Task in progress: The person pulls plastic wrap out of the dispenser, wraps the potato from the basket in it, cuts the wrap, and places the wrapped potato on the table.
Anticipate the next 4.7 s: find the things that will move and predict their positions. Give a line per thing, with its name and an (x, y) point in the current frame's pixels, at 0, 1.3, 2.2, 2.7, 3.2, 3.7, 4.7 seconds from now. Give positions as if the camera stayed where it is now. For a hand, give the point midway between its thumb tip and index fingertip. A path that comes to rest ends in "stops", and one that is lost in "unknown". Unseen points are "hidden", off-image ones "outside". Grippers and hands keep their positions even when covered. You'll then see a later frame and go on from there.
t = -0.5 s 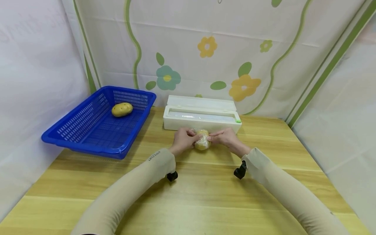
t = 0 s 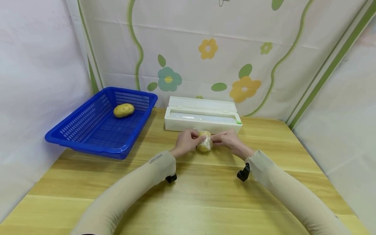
left hand: (203, 139) (198, 139) (200, 145) (200, 148) (200, 149) (202, 154) (202, 153)
right hand: (211, 139) (205, 139) (207, 146) (210, 150) (210, 164) (206, 153) (211, 149)

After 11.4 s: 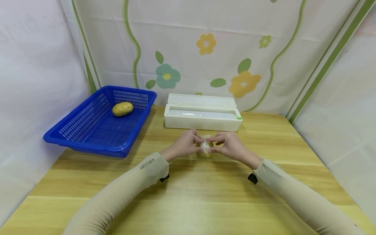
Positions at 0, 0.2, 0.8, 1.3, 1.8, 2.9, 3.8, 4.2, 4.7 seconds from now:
left hand: (205, 147) (205, 145) (205, 144) (204, 142) (203, 141) (200, 147) (202, 138) (203, 141) (206, 148)

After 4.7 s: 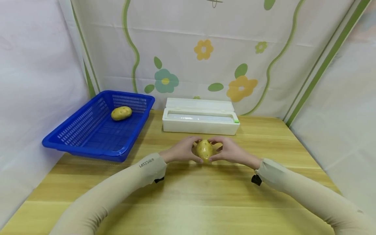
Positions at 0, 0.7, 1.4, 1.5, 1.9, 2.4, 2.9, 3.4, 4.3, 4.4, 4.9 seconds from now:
plastic-wrapped potato: (204, 149) (204, 149) (204, 149) (204, 149) (203, 149) (205, 149) (204, 150) (226, 148) (268, 130) (268, 131) (271, 133)
left hand: (204, 151) (205, 154) (203, 153) (203, 152) (203, 153) (205, 153) (197, 150) (195, 147) (192, 145) (192, 145) (188, 132)
right hand: (208, 151) (207, 152) (206, 153) (206, 152) (206, 152) (207, 153) (205, 152) (228, 151) (272, 130) (272, 130) (257, 123)

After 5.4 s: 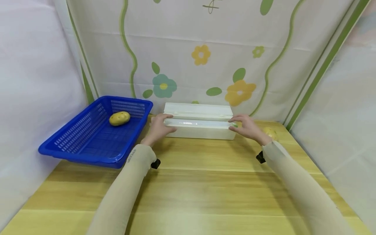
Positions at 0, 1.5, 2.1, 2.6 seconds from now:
clear plastic wrap sheet: (199, 123) (200, 119) (201, 110) (202, 103)
left hand: (174, 122) (169, 109) (167, 90) (167, 78)
right hand: (230, 126) (231, 114) (239, 97) (244, 84)

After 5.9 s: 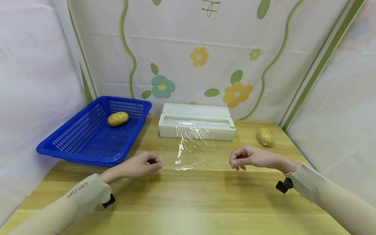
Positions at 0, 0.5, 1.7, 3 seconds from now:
left hand: (159, 169) (155, 173) (158, 177) (150, 112)
right hand: (236, 167) (231, 179) (232, 178) (229, 180)

